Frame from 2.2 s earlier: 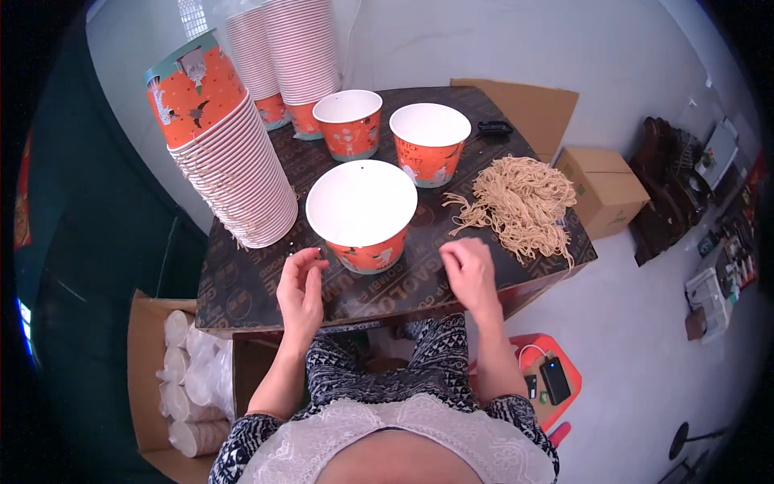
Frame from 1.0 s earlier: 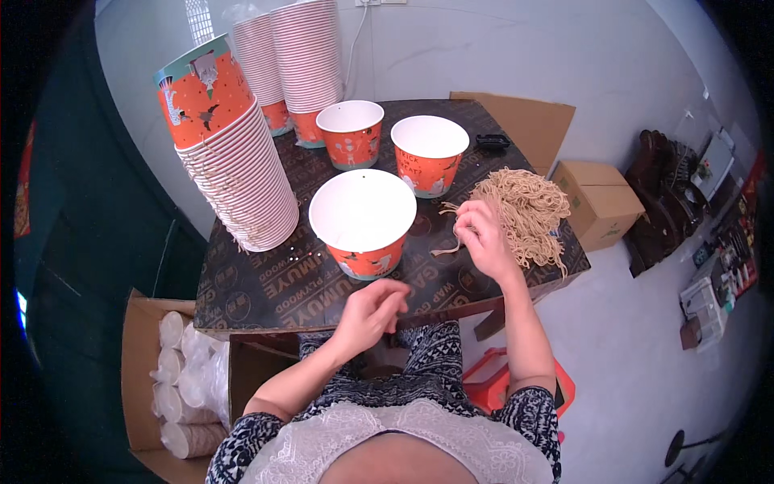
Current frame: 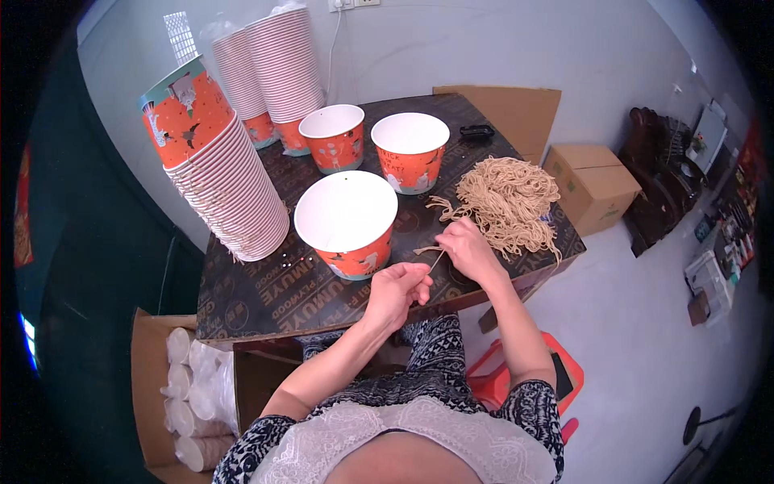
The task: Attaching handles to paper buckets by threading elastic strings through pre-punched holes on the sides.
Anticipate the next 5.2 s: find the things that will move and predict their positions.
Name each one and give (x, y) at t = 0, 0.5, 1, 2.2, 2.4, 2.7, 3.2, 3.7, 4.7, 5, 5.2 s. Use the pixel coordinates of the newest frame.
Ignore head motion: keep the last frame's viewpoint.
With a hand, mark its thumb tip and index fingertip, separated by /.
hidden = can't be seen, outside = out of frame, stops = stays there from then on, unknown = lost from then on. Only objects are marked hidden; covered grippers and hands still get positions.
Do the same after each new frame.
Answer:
orange printed paper bucket: (348, 225) (348, 225) (348, 225) (348, 225) (348, 225) (348, 225) (353, 234) (355, 247) (348, 240) stops
tan elastic string: (438, 257) (309, 317) hidden (363, 356) (370, 357) (360, 317) (394, 295) (393, 287) (390, 272) stops
left hand: (420, 269)/(427, 268) (191, 365)/(189, 366) (368, 348)/(377, 338) (357, 307)/(356, 325) (352, 309)/(347, 319) (351, 311)/(350, 314) (346, 262)/(343, 256) (345, 270)/(348, 259) (376, 265)/(389, 252) (378, 272)/(378, 269) (374, 260)/(370, 259)
right hand: (444, 248)/(439, 240) (470, 220)/(468, 217) (404, 311)/(353, 297) (376, 308)/(369, 307) (364, 316)/(365, 313) (364, 315)/(366, 317) (391, 292)/(395, 299) unknown

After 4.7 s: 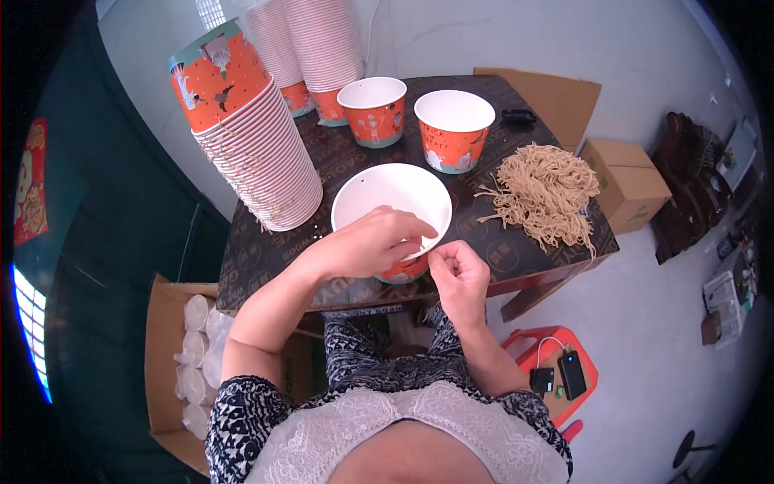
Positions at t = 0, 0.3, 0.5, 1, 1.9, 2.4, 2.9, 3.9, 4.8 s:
tan elastic string: (428, 252) (428, 255) (427, 256) (431, 255) (466, 283) (452, 221) (460, 291) (456, 298) (436, 245)
left hand: (416, 244)/(430, 231) (417, 251)/(416, 248) (414, 238)/(409, 237) (435, 239)/(431, 245) (433, 235)/(434, 234) (435, 238)/(434, 236) (435, 247)/(433, 241) (425, 240)/(420, 227) (419, 234)/(416, 229)
right hand: (430, 253)/(432, 260) (429, 255)/(430, 259) (429, 264)/(428, 265) (428, 261)/(424, 263) (456, 234)/(451, 222) (446, 241)/(452, 237) (454, 228)/(448, 219) (438, 242)/(440, 235) (443, 245)/(445, 241)

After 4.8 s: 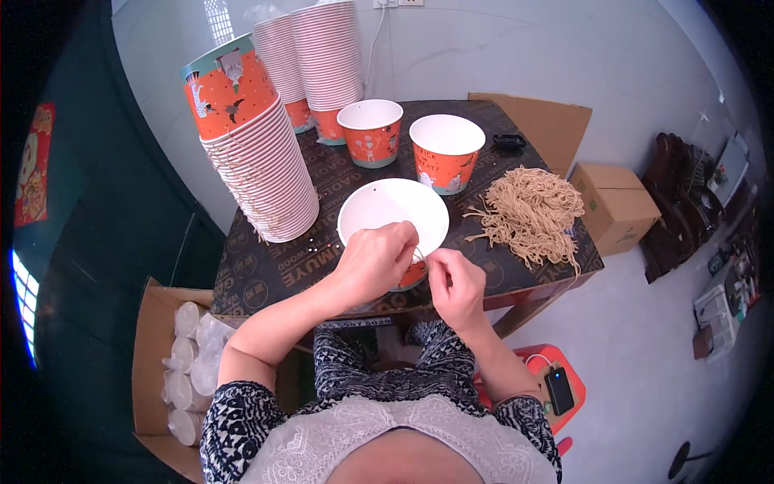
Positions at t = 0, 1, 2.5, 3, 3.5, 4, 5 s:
tan elastic string: (424, 259) (437, 306) (473, 261) (442, 237) (429, 259) (417, 256) (435, 230)
left hand: (409, 249)/(406, 244) (420, 259)/(419, 252) (347, 255)/(356, 247) (460, 282)/(467, 238) (421, 328)/(432, 313) (386, 341)/(386, 338) (374, 271)/(374, 264)
right hand: (431, 260)/(434, 256) (433, 249)/(426, 253) (495, 285)/(488, 262) (468, 319)/(453, 260) (469, 282)/(425, 250) (401, 329)/(387, 312) (441, 283)/(445, 279)

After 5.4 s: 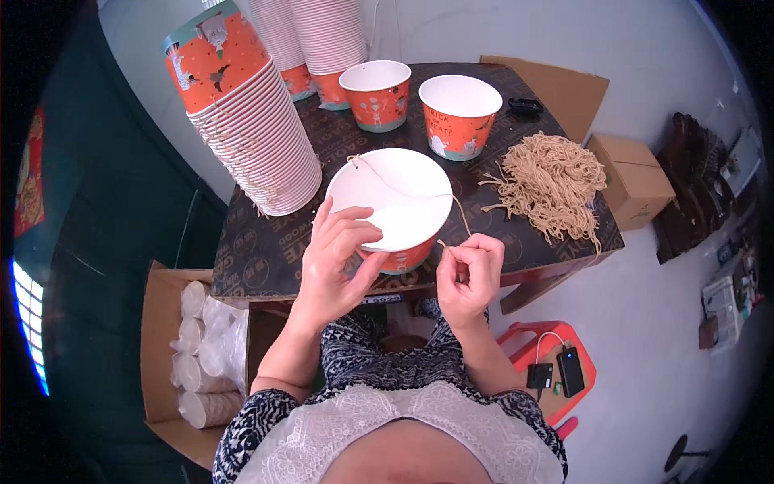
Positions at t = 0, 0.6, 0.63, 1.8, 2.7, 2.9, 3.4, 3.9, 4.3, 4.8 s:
tan elastic string: (439, 196) (434, 196) (433, 196) (435, 195) (445, 208) (437, 202) (383, 174) (375, 176) (383, 176) (385, 176)
left hand: (380, 254)/(378, 240) (371, 248)/(372, 240) (371, 247)/(372, 238) (418, 235)/(418, 233) (428, 228)/(427, 228) (428, 234)/(429, 229) (435, 229)/(432, 226) (438, 231)/(435, 230) (442, 225)/(437, 227) (436, 247)/(438, 235)
right hand: (446, 252)/(453, 250) (439, 248)/(441, 250) (439, 248)/(441, 250) (432, 245)/(441, 240) (471, 230)/(466, 213) (459, 212)/(451, 199) (456, 231)/(457, 217) (446, 232)/(449, 225) (450, 238)/(454, 234) (458, 231)/(456, 224)

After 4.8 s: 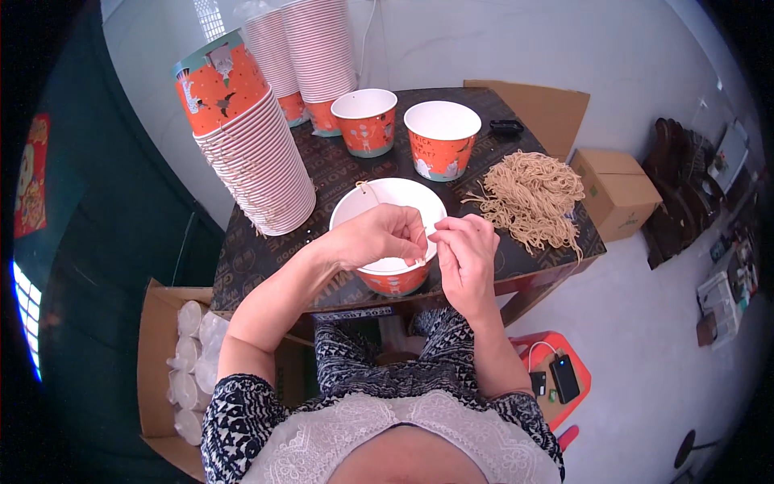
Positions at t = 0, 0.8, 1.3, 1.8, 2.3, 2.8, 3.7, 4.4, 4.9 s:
tan elastic string: (374, 196) (381, 206) (381, 206) (379, 198) (378, 196) (384, 204) (385, 208) (400, 222) (431, 222)
left hand: (421, 258)/(422, 248) (417, 253)/(409, 246) (415, 252)/(412, 246) (418, 246)/(417, 242) (412, 238)/(410, 236) (407, 251)/(404, 246) (410, 262)/(409, 257) (410, 271)/(411, 263) (395, 261)/(396, 263)
right hand: (440, 243)/(438, 237) (429, 252)/(428, 244) (426, 258)/(427, 249) (435, 258)/(439, 258) (434, 259)/(437, 256) (427, 254)/(431, 251) (422, 267)/(424, 263) (423, 268)/(423, 270) (456, 259)/(458, 263)

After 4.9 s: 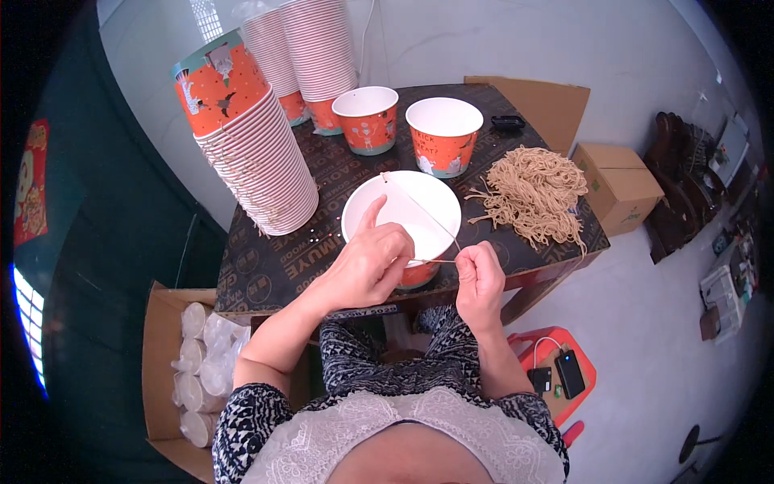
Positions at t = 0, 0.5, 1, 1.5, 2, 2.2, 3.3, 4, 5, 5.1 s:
orange printed paper bucket: (402, 226) (399, 218) (334, 224) (116, 143) (208, 43) (212, 60) (218, 73) stops
tan elastic string: (435, 219) (430, 224) (374, 231) hidden hidden hidden hidden hidden hidden hidden
orange printed paper bucket: (365, 120) (365, 120) (365, 120) (365, 120) (365, 120) (365, 120) (348, 126) (386, 213) (380, 215) (380, 215)
tan elastic string: hidden hidden hidden hidden hidden hidden hidden (485, 202) (485, 227) (481, 229)
left hand: (400, 259)/(401, 260) (368, 244)/(326, 215) (323, 291)/(280, 243) (144, 174)/(74, 162) (196, 89)/(176, 16) (218, 97)/(182, 30) (344, 147)/(340, 142) (378, 265)/(378, 250) (444, 258)/(427, 257) (441, 256)/(429, 258)
right hand: (461, 256)/(463, 260) (429, 264)/(428, 258) (372, 290)/(363, 285) (405, 252)/(404, 241) (402, 257)/(399, 256) (403, 257)/(399, 255) (405, 262)/(403, 258) (488, 186)/(488, 188) (444, 253)/(449, 249) (443, 254)/(445, 250)

